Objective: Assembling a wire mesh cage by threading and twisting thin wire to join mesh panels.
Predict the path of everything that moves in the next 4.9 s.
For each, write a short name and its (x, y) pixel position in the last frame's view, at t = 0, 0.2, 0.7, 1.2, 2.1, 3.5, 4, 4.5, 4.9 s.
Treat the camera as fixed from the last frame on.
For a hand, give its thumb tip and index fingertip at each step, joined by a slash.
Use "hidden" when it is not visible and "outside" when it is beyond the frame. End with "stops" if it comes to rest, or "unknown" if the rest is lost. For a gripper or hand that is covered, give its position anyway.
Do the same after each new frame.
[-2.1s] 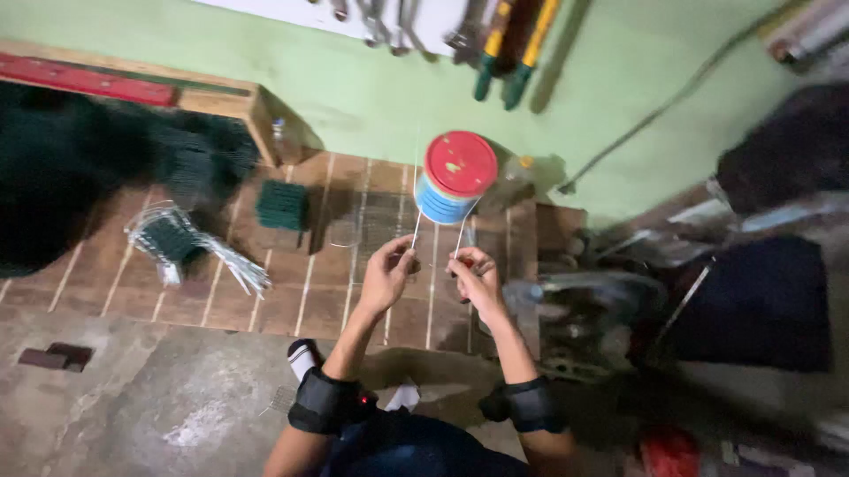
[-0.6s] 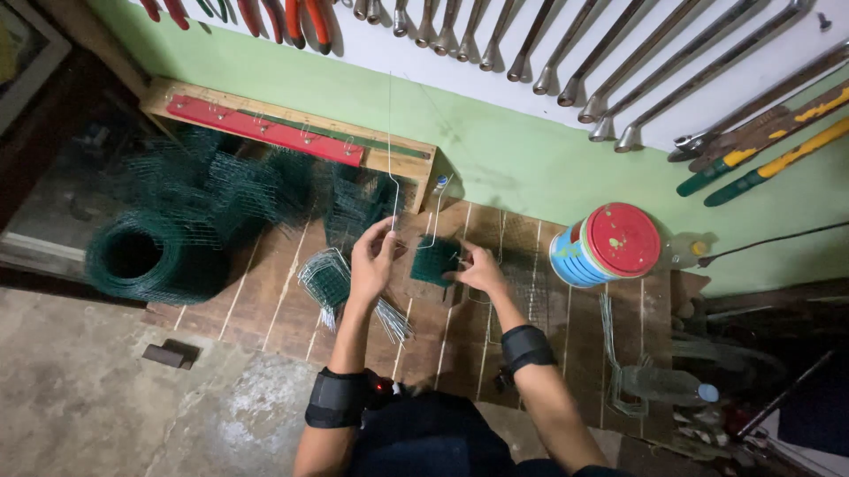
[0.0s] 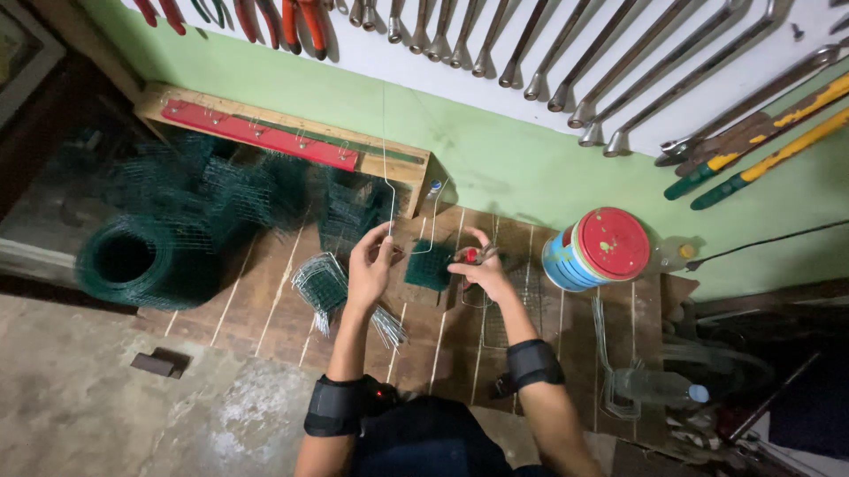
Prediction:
bent silver wire frame: (410, 232) (418, 224) (455, 231) (495, 245) (512, 222) (434, 246) (430, 249) (434, 252) (446, 242)
small green mesh square: (432, 261) (438, 258) (497, 245) (495, 234) (530, 189) (440, 241) (434, 245) (432, 251) (448, 237)
red and black handled pliers: (475, 256) (488, 252) (546, 254) (528, 282) (575, 239) (492, 265) (485, 269) (474, 269) (494, 267)
left hand: (390, 239)/(394, 224) (397, 234)/(400, 220) (433, 234)/(437, 218) (469, 257)/(471, 242) (478, 206)/(493, 186) (416, 213)/(424, 207) (407, 232)/(417, 206) (405, 217)/(421, 220) (433, 240)/(426, 204)
right hand: (452, 271)/(464, 229) (464, 261)/(484, 218) (558, 247)/(560, 236) (520, 272)/(513, 256) (543, 227)/(577, 182) (467, 256)/(479, 235) (460, 262)/(468, 239) (447, 269)/(452, 239) (474, 253)/(483, 236)

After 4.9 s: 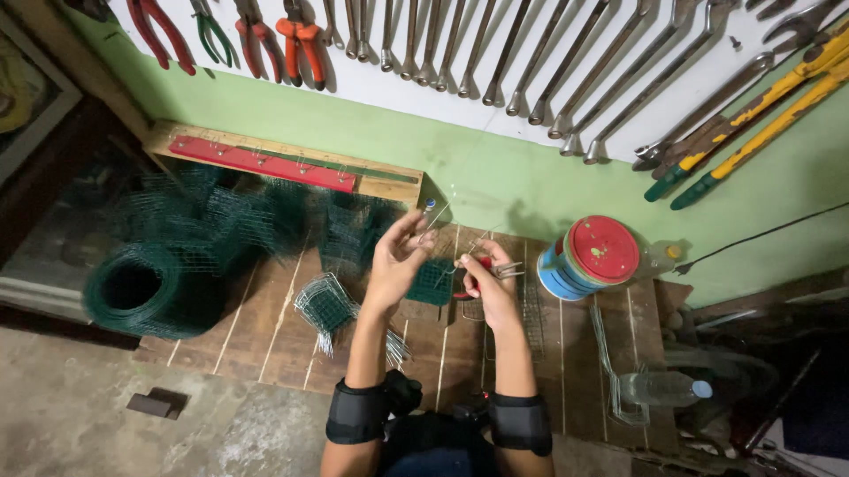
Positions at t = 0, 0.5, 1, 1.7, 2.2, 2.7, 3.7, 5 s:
bent silver wire frame: (440, 249) (451, 240) (450, 241) (450, 240) (452, 245) (458, 238) (450, 237) (446, 233)
small green mesh square: (442, 245) (454, 233) (450, 238) (450, 239) (457, 230) (453, 231) (449, 234) (445, 232)
left hand: (428, 246)/(420, 213) (445, 242)/(436, 211) (454, 253)/(444, 219) (461, 262)/(444, 217) (445, 243)/(417, 212) (446, 248)/(418, 210) (451, 256)/(433, 223) (451, 256)/(432, 216)
right hand: (467, 259)/(475, 243) (472, 256)/(481, 238) (481, 249)/(471, 244) (478, 248)/(472, 240) (482, 244)/(478, 242) (477, 250)/(476, 243) (473, 251)/(473, 259) (485, 249)/(470, 242)

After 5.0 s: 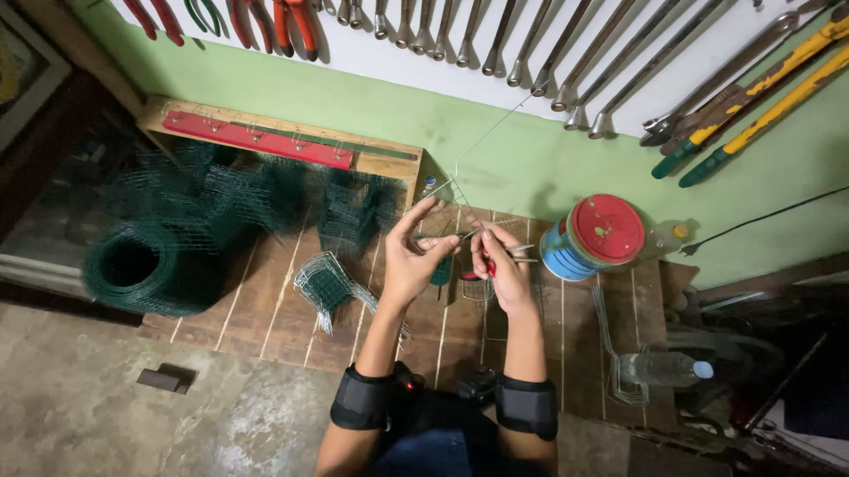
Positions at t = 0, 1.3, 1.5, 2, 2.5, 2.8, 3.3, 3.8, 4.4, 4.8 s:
bent silver wire frame: (447, 216) (463, 229) (465, 224) (455, 218) stops
red and black handled pliers: (497, 258) (524, 246) (521, 248) (505, 253) (500, 254) (502, 257) (500, 248) stops
left hand: (452, 239)/(433, 198) (464, 251)/(454, 204) (467, 250)/(453, 205) (458, 243)/(446, 206) (459, 242)/(442, 203) (461, 243)/(443, 202) (456, 238)/(434, 199) (459, 242)/(440, 204) stops
right hand: (487, 233)/(472, 225) (496, 243)/(499, 240) (502, 241)/(504, 238) (488, 235)/(488, 229) (485, 233)/(487, 230) (489, 235)/(494, 227) (490, 242)/(490, 229) (488, 240)/(487, 236) stops

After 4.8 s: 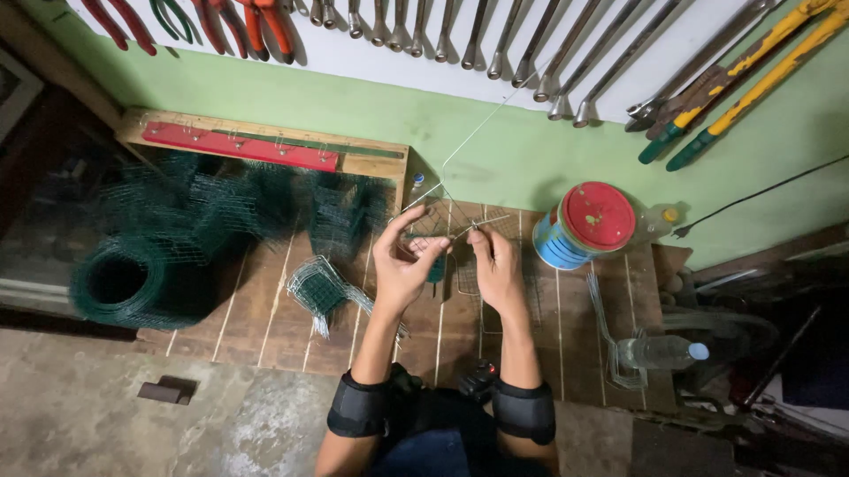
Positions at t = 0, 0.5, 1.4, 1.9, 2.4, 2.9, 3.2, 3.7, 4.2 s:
bent silver wire frame: (439, 215) (441, 218) (450, 225) (457, 229) (460, 231) (446, 224) (451, 224) (477, 229) (507, 242)
small green mesh square: (436, 220) (439, 222) (448, 227) (454, 231) (458, 234) (444, 227) (449, 227) (474, 232) (504, 246)
red and black handled pliers: (482, 242) (482, 246) (479, 260) (479, 261) (479, 264) (488, 255) (493, 251) (519, 258) (548, 268)
left hand: (441, 242)/(424, 208) (442, 243)/(425, 200) (441, 245)/(433, 234) (441, 251)/(445, 242) (444, 251)/(450, 243) (448, 247)/(430, 211) (451, 250)/(434, 208) (475, 256)/(458, 211) (502, 267)/(487, 220)
right hand: (475, 231)/(472, 237) (476, 235)/(478, 234) (484, 235)/(469, 253) (488, 234)/(470, 257) (488, 234)/(472, 260) (485, 239)/(477, 266) (487, 244)/(484, 261) (510, 254)/(511, 261) (540, 272)/(538, 260)

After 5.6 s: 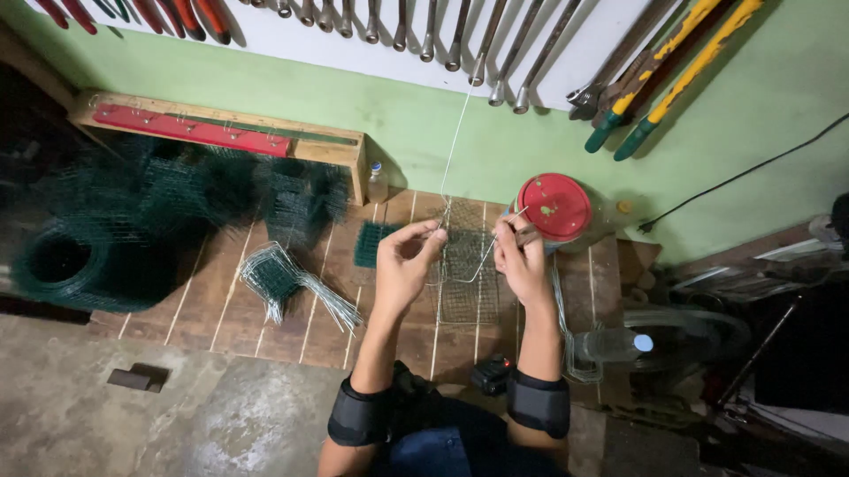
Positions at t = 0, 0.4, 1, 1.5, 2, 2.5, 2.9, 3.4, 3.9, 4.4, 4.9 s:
bent silver wire frame: (467, 249) (469, 243) (456, 239) (454, 240) (455, 240) (450, 227) (442, 213) (442, 213) (441, 204) (431, 205) (416, 203)
small green mesh square: (462, 249) (467, 246) (464, 229) (461, 229) (465, 227) (461, 212) (450, 208) (444, 206) (441, 197) (435, 198) (421, 196)
red and black handled pliers: (520, 236) (515, 234) (517, 241) (513, 233) (516, 234) (513, 226) (500, 245) (503, 236) (503, 240) (481, 239) (461, 241)
left hand: (441, 236)/(441, 227) (451, 245)/(434, 214) (467, 255)/(459, 227) (468, 245)/(450, 222) (463, 247)/(452, 238) (453, 240)/(440, 227) (443, 236)/(430, 225) (440, 234)/(428, 226) (442, 231)/(420, 219) (437, 231)/(412, 227) (421, 228)/(402, 224)
right hand: (501, 226)/(496, 235) (492, 234)/(499, 210) (509, 217)/(499, 201) (487, 219)/(492, 190) (497, 213)/(499, 186) (490, 216)/(497, 186) (470, 245)/(475, 233) (470, 238)/(472, 231) (466, 230)/(472, 232) (464, 227)/(469, 225) (444, 223)/(451, 221)

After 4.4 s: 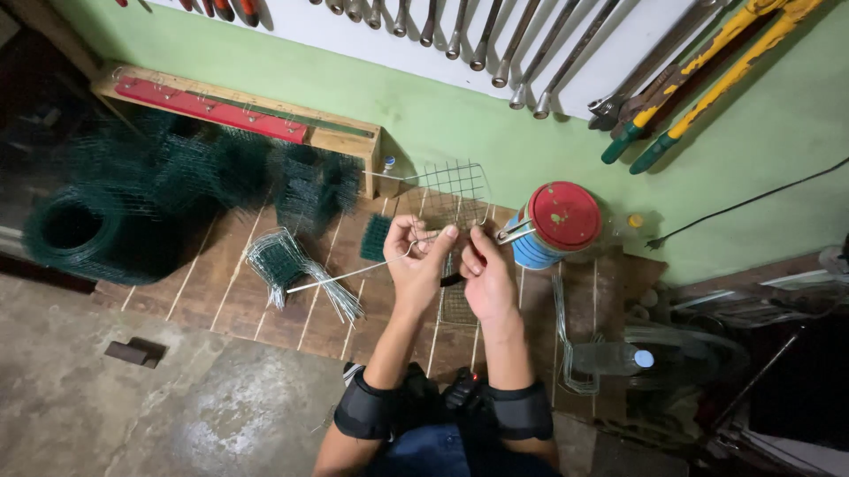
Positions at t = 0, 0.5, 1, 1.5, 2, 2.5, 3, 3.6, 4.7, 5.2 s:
bent silver wire frame: (446, 205) (431, 203) (400, 188) (374, 175) (374, 175) (359, 184) (366, 195) (356, 187) (358, 190) (364, 186)
small green mesh square: (450, 199) (436, 196) (408, 181) (374, 171) (376, 170) (362, 177) (371, 193) (359, 181) (363, 185) (370, 177)
red and black handled pliers: (494, 244) (473, 244) (442, 231) (420, 233) (403, 217) (386, 220) (395, 223) (393, 242) (385, 241) (397, 227)
left hand: (450, 232)/(425, 227) (435, 228)/(415, 223) (408, 211)/(386, 214) (381, 201)/(360, 203) (379, 205)/(354, 199) (363, 209)/(335, 208) (368, 216)/(352, 213) (367, 209)/(337, 215) (367, 211)/(338, 213) (371, 209)/(346, 209)
right hand: (477, 230)/(482, 229) (457, 225)/(465, 223) (429, 216)/(437, 208) (429, 227)/(419, 208) (394, 210)/(401, 207) (375, 212)/(383, 216) (375, 222)/(396, 209) (401, 217)/(383, 215) (386, 215)/(370, 227) (393, 221)/(387, 226)

